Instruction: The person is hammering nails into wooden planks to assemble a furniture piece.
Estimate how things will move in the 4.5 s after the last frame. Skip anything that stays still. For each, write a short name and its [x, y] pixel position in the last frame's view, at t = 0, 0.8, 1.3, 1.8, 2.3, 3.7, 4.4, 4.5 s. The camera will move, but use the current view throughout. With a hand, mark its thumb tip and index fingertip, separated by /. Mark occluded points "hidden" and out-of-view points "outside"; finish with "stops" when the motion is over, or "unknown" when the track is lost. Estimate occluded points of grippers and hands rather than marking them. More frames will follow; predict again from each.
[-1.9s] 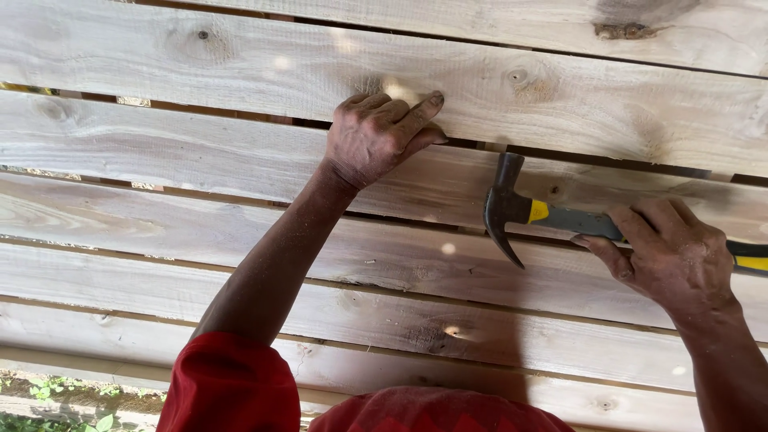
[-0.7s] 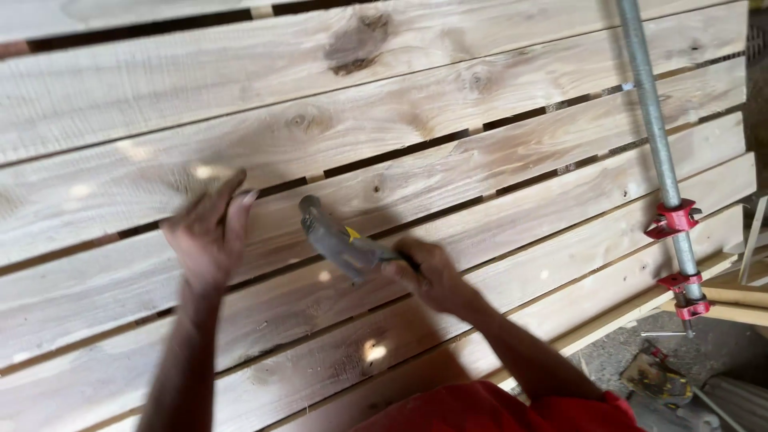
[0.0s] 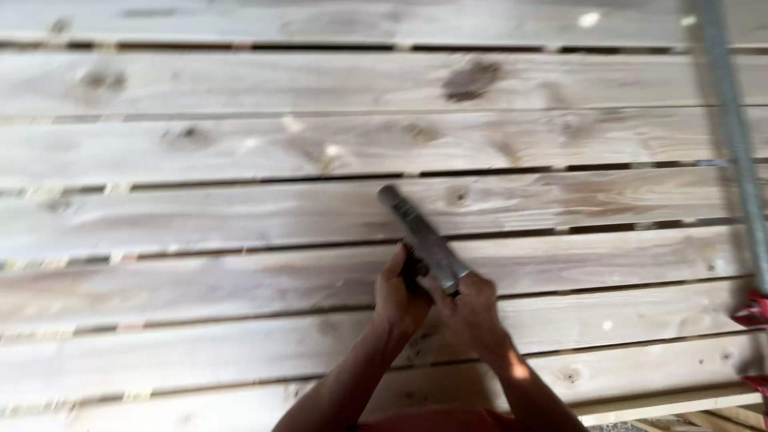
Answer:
claw hammer with yellow and grey handle: [434, 254] [495, 230] [477, 203] [470, 194] [468, 192] [468, 205] stops
handful of nails: [410, 270] [412, 232] hidden hidden hidden hidden hidden hidden
pale wooden plank with a large dark knot: [348, 82] [348, 82] [348, 82] [348, 82] [348, 82] [328, 77] [319, 81] [317, 80]
left hand: [400, 245]/[416, 243] [438, 225]/[442, 220] [420, 149]/[415, 137] [419, 146]/[416, 135] [417, 140]/[411, 132] [328, 76]/[330, 54] [321, 85]/[330, 56] [322, 83]/[330, 55]
right hand: [423, 282]/[429, 261] [467, 249]/[474, 242] [474, 231]/[490, 192] [468, 224]/[482, 186] [464, 224]/[474, 185] [444, 99]/[456, 66] [397, 81]/[415, 42] [397, 76]/[411, 44]

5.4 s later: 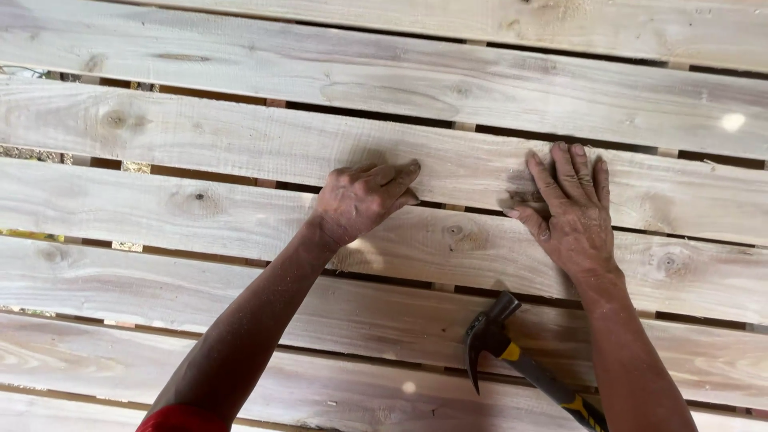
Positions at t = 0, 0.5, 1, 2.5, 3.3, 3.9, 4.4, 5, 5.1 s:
claw hammer with yellow and grey handle: [546, 382] [546, 382] [546, 382] outside [588, 319] [561, 309] [537, 297] outside outside
handful of nails: hidden hidden hidden hidden hidden hidden hidden [438, 361] [473, 373]
pale wooden plank with a large dark knot: [384, 158] [371, 169] [330, 275] stops
left hand: [413, 198]/[414, 167] [413, 209]/[411, 174] [417, 237]/[402, 189] [485, 348]/[491, 335] [492, 170]/[490, 159] [487, 159]/[482, 149] [434, 98]/[420, 55] [424, 312]/[460, 317] [454, 323]/[488, 331]
right hand: [511, 217]/[531, 160] [507, 217]/[535, 163] [550, 301]/[549, 292] [552, 420]/[586, 397] [564, 331]/[584, 323] [538, 314]/[565, 320] [513, 300]/[532, 305] outside [483, 425]/[497, 408]

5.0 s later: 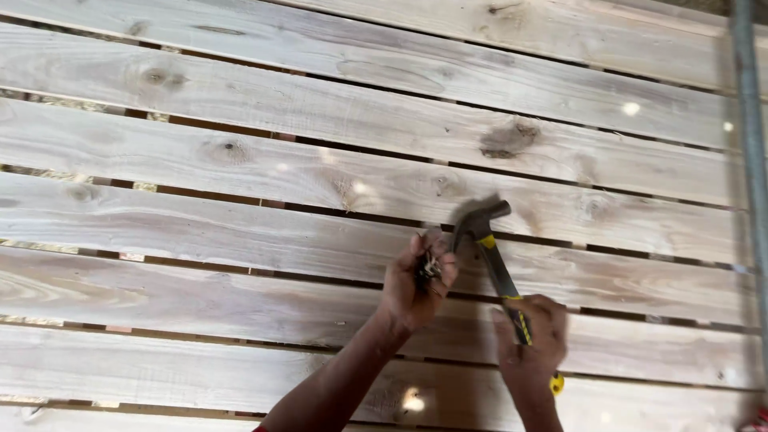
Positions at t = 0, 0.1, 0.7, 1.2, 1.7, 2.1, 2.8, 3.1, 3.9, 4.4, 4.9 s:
claw hammer with yellow and grey handle: [506, 286] [515, 271] [515, 271] [515, 271] [515, 271] [515, 271] [502, 271] [517, 191] [481, 89] [494, 186] [484, 199]
handful of nails: [427, 266] [452, 278] [436, 282] [442, 277] hidden hidden hidden hidden hidden hidden hidden
greyish wooden plank with a thin dark streak: [396, 64] [396, 64] [396, 64] [396, 64] [396, 64] [396, 64] [396, 64] [396, 64] [396, 64] [396, 64] [344, 9]
small metal nail: hidden hidden hidden hidden [468, 263] [455, 236] [427, 64] [433, 57] [422, 61] [430, 31] [430, 31]
left hand: [416, 232]/[440, 232] [436, 245]/[459, 246] [429, 254]/[453, 253] [435, 249]/[463, 258] [457, 266]/[469, 263] [443, 236]/[448, 243] [428, 62]/[425, 60] [432, 61]/[429, 61] [427, 65]/[424, 67] [417, 75]/[413, 66] [393, 60]/[393, 45]
right hand: [496, 311]/[515, 299] [461, 305]/[469, 285] [440, 296]/[440, 289] [440, 293]/[443, 281] [482, 258]/[482, 272] [466, 238]/[459, 245] [508, 304]/[518, 288] [505, 219]/[509, 208] [470, 122]/[496, 81] [489, 207]/[509, 173] [414, 64]/outside

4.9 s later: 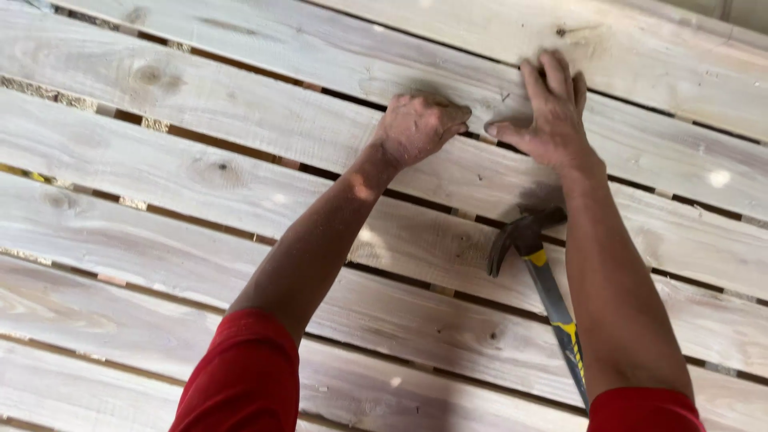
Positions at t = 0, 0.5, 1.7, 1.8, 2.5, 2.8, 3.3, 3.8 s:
claw hammer with yellow and grey handle: [557, 310] [557, 310] [557, 310] [563, 324] [680, 238] [640, 192] [603, 207] [531, 268]
greyish wooden plank with a thin dark streak: [426, 78] [430, 64] [441, 105] stops
left hand: [466, 132]/[468, 117] [473, 124]/[474, 107] [477, 138]/[479, 126] [480, 141]/[482, 130] [475, 150]/[475, 145] [469, 150]/[468, 150] [433, 175]/[420, 184] [385, 225]/[387, 219]
right hand: [487, 137]/[524, 62] [505, 146]/[526, 59] [552, 281]/[593, 241] [549, 339]/[597, 306] [610, 302]/[578, 288] [582, 259]/[553, 269] [574, 279]/[544, 291] [532, 300]/[525, 334]

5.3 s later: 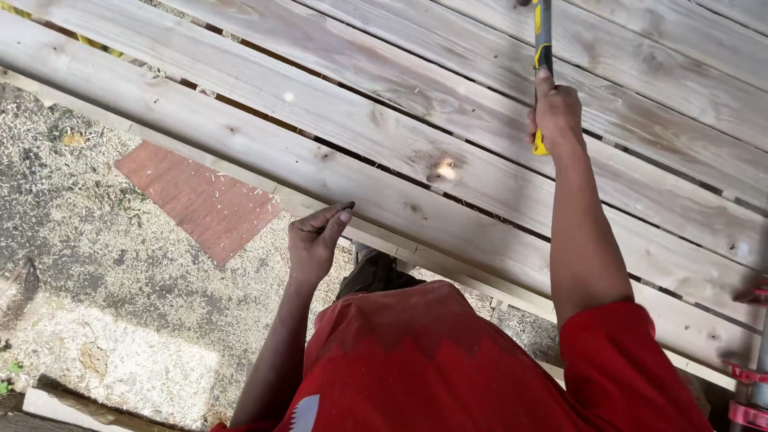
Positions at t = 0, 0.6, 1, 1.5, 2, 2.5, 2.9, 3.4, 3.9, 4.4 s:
claw hammer with yellow and grey handle: [542, 36] [544, 76] [532, 97] [512, 180] [495, 185] [473, 213] [433, 221] [442, 220] [486, 127] [497, 115]
handful of nails: [347, 208] [348, 209] [307, 200] [247, 178] [238, 178] [270, 193] [286, 191] [303, 174] [269, 199] [253, 204]
left hand: [348, 212]/[349, 203] [352, 215]/[355, 206] [306, 206]/[312, 198] [244, 185]/[252, 178] [236, 184]/[244, 178] [269, 194]/[277, 190] [282, 195]/[290, 192] [299, 179]/[307, 174] [263, 203]/[275, 200] [244, 206]/[258, 203]
right hand: [541, 69]/[536, 107] [529, 119]/[514, 147] [505, 141]/[500, 153] [470, 211]/[476, 206] [467, 217]/[471, 224] [440, 248]/[436, 246] [423, 249]/[424, 262] [425, 253]/[422, 266] [473, 154]/[477, 172] [484, 148]/[485, 169]

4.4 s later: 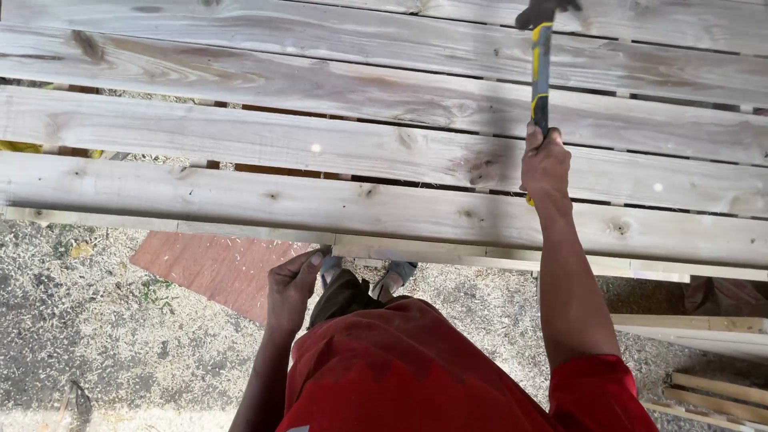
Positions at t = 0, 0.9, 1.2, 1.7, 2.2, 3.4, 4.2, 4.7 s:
claw hammer with yellow and grey handle: [540, 86] [361, 232] [411, 340] [357, 285] [307, 213] [353, 195] [353, 199] [332, 211]
handful of nails: [323, 251] [297, 230] [267, 222] [251, 236] [279, 240] hidden hidden hidden
left hand: [317, 255]/[326, 249] [306, 213]/[317, 217] [271, 195]/[291, 199] [255, 214]/[263, 218] [285, 226]/[292, 224] [322, 206]/[321, 200] [317, 174]/[321, 173] [334, 198]/[357, 191]
right hand: [535, 122]/[537, 142] [331, 265]/[344, 269] [371, 330]/[377, 343] [316, 289]/[325, 290] [278, 246]/[290, 239] [334, 231]/[346, 232] [350, 227]/[355, 196] [338, 230]/[339, 218]

